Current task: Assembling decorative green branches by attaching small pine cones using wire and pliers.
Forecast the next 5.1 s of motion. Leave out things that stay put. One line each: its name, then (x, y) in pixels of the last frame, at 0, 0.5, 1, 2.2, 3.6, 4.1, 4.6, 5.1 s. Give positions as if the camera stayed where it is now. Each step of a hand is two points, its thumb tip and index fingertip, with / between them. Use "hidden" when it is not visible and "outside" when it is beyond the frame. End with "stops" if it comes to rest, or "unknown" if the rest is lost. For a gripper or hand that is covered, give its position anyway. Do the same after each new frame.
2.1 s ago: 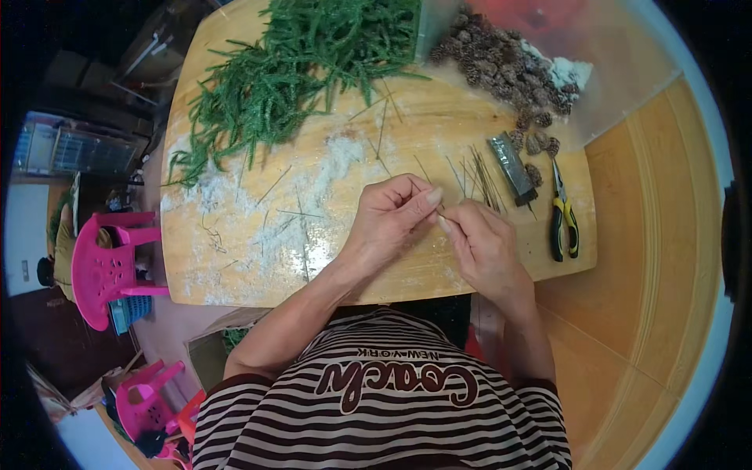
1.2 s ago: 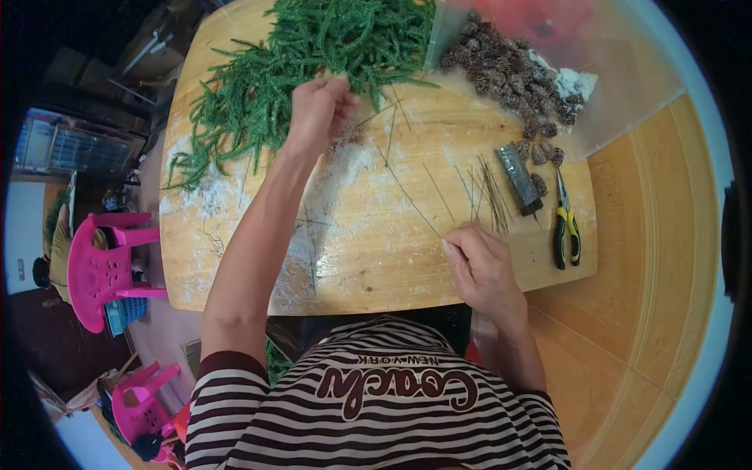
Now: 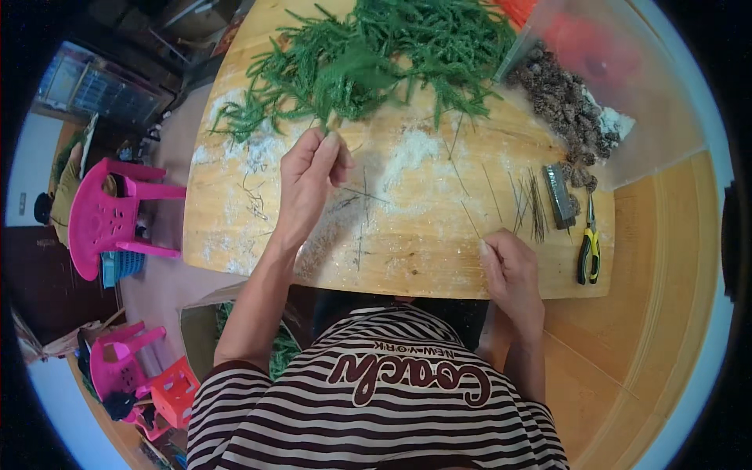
thin brown wire: (475, 226) (496, 223) hidden hidden hidden (334, 221) (349, 203) (423, 173)
green pine sprig: (347, 82) (286, 111) (260, 109) (338, 89) (299, 117) (287, 129) (214, 135) (217, 113)
green pine sprig: hidden hidden hidden (410, 136) (320, 212) (284, 254) (322, 234) (387, 198)
left hand: (332, 139)/(341, 153) (316, 139)/(327, 145) (268, 148)/(277, 141) (336, 135)/(353, 143) (283, 160)/(297, 163) (258, 182)/(272, 188) (220, 172)/(233, 158) (210, 145)/(214, 132)
right hand: (487, 245)/(489, 248) (510, 242)/(513, 241) (537, 154)/(538, 153) (416, 102)/(413, 110) (376, 226)/(379, 230) (336, 241)/(344, 252) (363, 230)/(368, 237) (431, 205)/(432, 214)

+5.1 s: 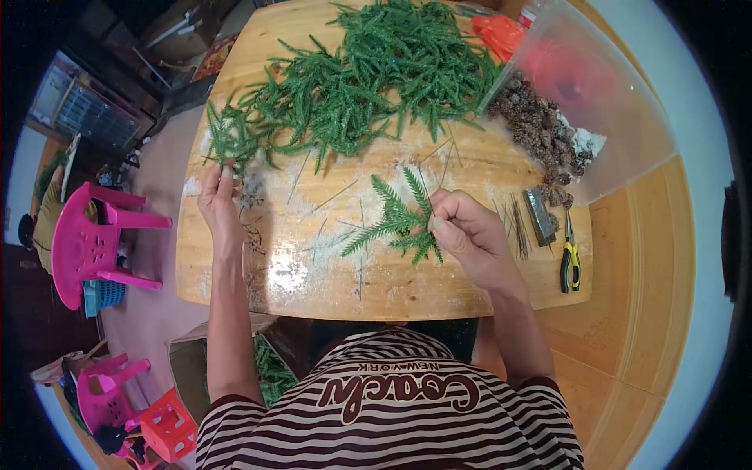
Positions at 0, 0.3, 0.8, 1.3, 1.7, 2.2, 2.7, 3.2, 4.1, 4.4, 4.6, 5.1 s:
thin brown wire: (429, 200) (409, 194) hidden hidden hidden hidden hidden (442, 141) (457, 182) (498, 198) (522, 208) (534, 223)
green pine sprig: (233, 139) (234, 131) (207, 68) outside (333, 19) hidden hidden hidden hidden hidden hidden hidden
green pine sprig: (399, 220) (392, 218) (401, 207) (406, 193) (417, 191) (416, 193) (419, 204) (431, 188) (429, 133) stops
green pine sprig with curled fronds: hidden hidden hidden hidden hidden (363, 27) (366, 43) (328, 49) (364, 189) (381, 199) (386, 189) (384, 182)
left hand: (226, 169)/(228, 157) (232, 163)/(237, 152) (185, 91)/(194, 80) outside (308, 15)/(303, 13) (371, 3)/outside (368, 13)/(372, 13) (325, 22)/(332, 15) (369, 198)/(378, 178) (409, 198)/(407, 171) (424, 184)/(418, 145) (478, 158)/(490, 134)
right hand: (436, 225)/(436, 232) (417, 219)/(417, 223) (415, 184)/(418, 189) (422, 151)/(427, 152) (436, 143)/(440, 142) (438, 149)/(441, 150) (443, 166)/(448, 168) (445, 160)/(444, 167) (458, 190)/(450, 193) (498, 218)/(493, 223) (523, 225)/(518, 229) (535, 238)/(531, 239)

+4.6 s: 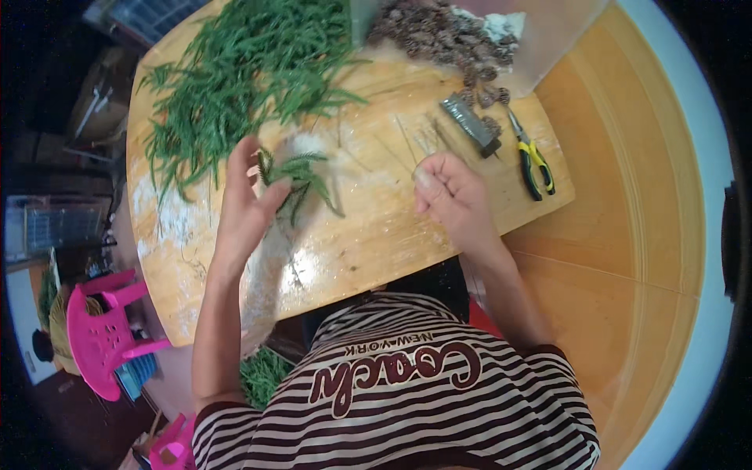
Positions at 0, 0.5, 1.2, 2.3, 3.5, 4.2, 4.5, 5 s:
thin brown wire: (411, 155) (438, 167) (445, 176) (385, 189) (388, 192) (405, 219) (423, 222) (411, 220)
small brown pine cone: hidden hidden hidden (368, 183) (396, 198) (408, 231) (422, 235) (410, 239)
left hand: (280, 184)/(260, 143) (317, 126)/(317, 89) (428, 35)/(402, 33) (377, 197)/(368, 170) (390, 198)/(392, 182) (399, 221)/(411, 221) (429, 244)/(422, 230) (420, 253)/(417, 238)
right hand: (420, 177)/(418, 183) (445, 188)/(442, 189) (455, 200)/(453, 198) (400, 202)/(398, 198) (410, 211)/(407, 206) (437, 240)/(428, 232) (454, 246)/(451, 241) (436, 218)/(432, 219)

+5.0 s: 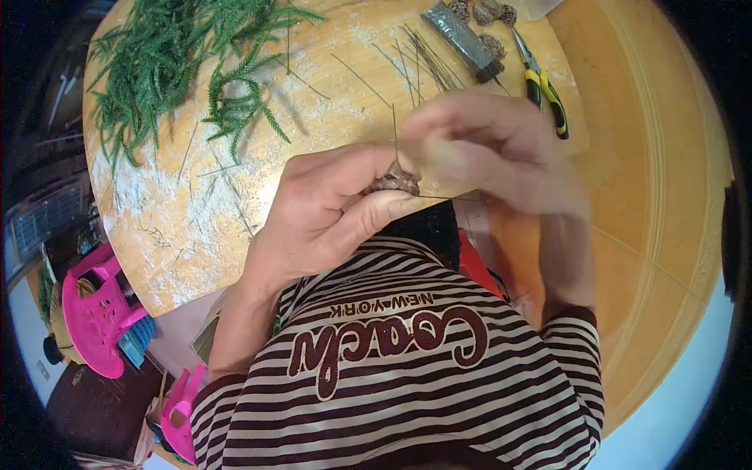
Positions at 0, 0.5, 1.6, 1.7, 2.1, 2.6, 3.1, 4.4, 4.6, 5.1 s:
thin brown wire: (396, 147) (399, 159) (373, 161) (372, 156) (360, 194) (315, 256) (256, 345) (258, 243) (238, 285) (235, 266)
small brown pine cone: (395, 181) (394, 185) (369, 187) (360, 191) (360, 211) (287, 251) (244, 354) (242, 269) (235, 295) (212, 320)
left hand: (413, 209)/(407, 179) (410, 207)/(403, 173) (357, 188)/(375, 174) (340, 180)/(376, 176) (349, 213)/(375, 195) (263, 246)/(317, 219) (232, 380)/(223, 251) (267, 290)/(243, 261) (261, 309)/(228, 286) (232, 328)/(199, 317)
right hand: (448, 145)/(439, 145) (399, 136)/(411, 149) (387, 138)/(404, 155) (387, 150)/(407, 163) (364, 182)/(373, 185) (309, 239)/(290, 221) (277, 342)/(266, 354) (349, 308)/(352, 301) (269, 328)/(274, 308) (215, 327)/(231, 319)

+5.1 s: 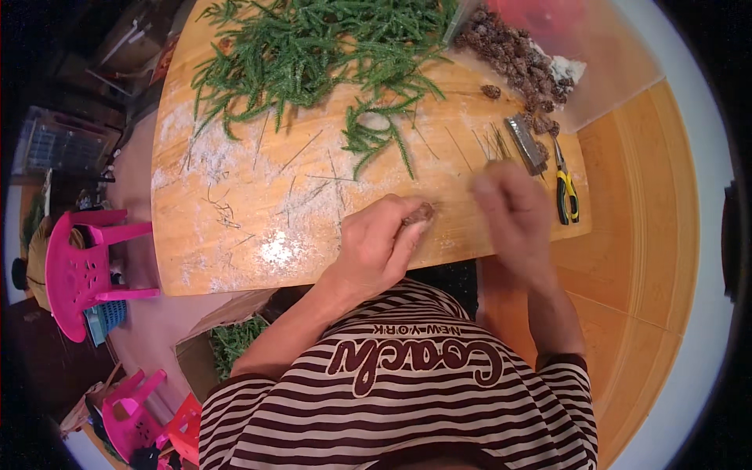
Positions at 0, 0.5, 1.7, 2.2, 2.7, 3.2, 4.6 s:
thin brown wire: (460, 186) (465, 177) (454, 137) (421, 130) (429, 130) (443, 129) (471, 141)
green pine sprig with curled fronds: (377, 129) (377, 129) (386, 145) (397, 166) (406, 168) (414, 166) (428, 174)
small brown pine cone: (418, 214) (451, 188) (452, 152) (422, 145) (430, 142) (442, 140) (464, 150)
left hand: (421, 226)/(420, 205) (406, 187)/(407, 152) (369, 123)/(363, 113) (381, 140)/(384, 138) (383, 163)/(383, 162) (410, 177)/(404, 167) (423, 180)/(422, 168)
right hand: (480, 187)/(482, 188) (448, 200)/(440, 182) (445, 157)/(446, 141) (417, 154)/(414, 142) (423, 150)/(421, 136) (434, 146)/(433, 133) (463, 154)/(455, 147)

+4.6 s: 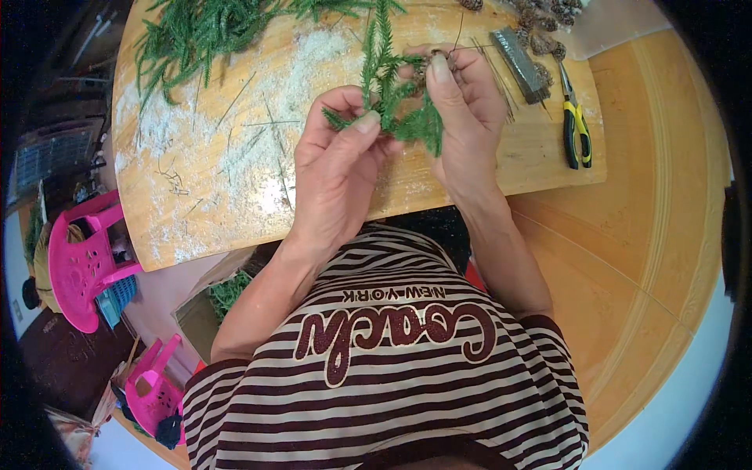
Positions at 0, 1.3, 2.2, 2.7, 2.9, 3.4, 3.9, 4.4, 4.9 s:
thin brown wire: (455, 45) (452, 96) (469, 88) (458, 92) (480, 99) (421, 114) (439, 121) (448, 118) (426, 155)
green pine sprig with curled fronds: (394, 100) (396, 128) (406, 118) (395, 115) (369, 102) (382, 112) (396, 135) (407, 144) (396, 144)
small brown pine cone: (442, 60) (448, 111) (461, 101) (452, 109) (467, 110) (415, 130) (434, 136) (443, 132) (417, 164)
left hand: (369, 115)/(367, 93) (363, 108)/(355, 76) (404, 165)/(383, 138) (377, 144)/(369, 123) (368, 141)/(353, 122) (379, 153)/(370, 131) (380, 160)/(379, 126) (384, 169)/(388, 143) (375, 156)/(376, 142)
right hand: (440, 65)/(425, 55) (439, 126)/(432, 103) (445, 106)/(453, 85) (438, 111)/(442, 97) (465, 109)/(472, 95) (414, 145)/(405, 119) (428, 148)/(422, 123) (435, 144)/(431, 117) (410, 172)/(411, 144)

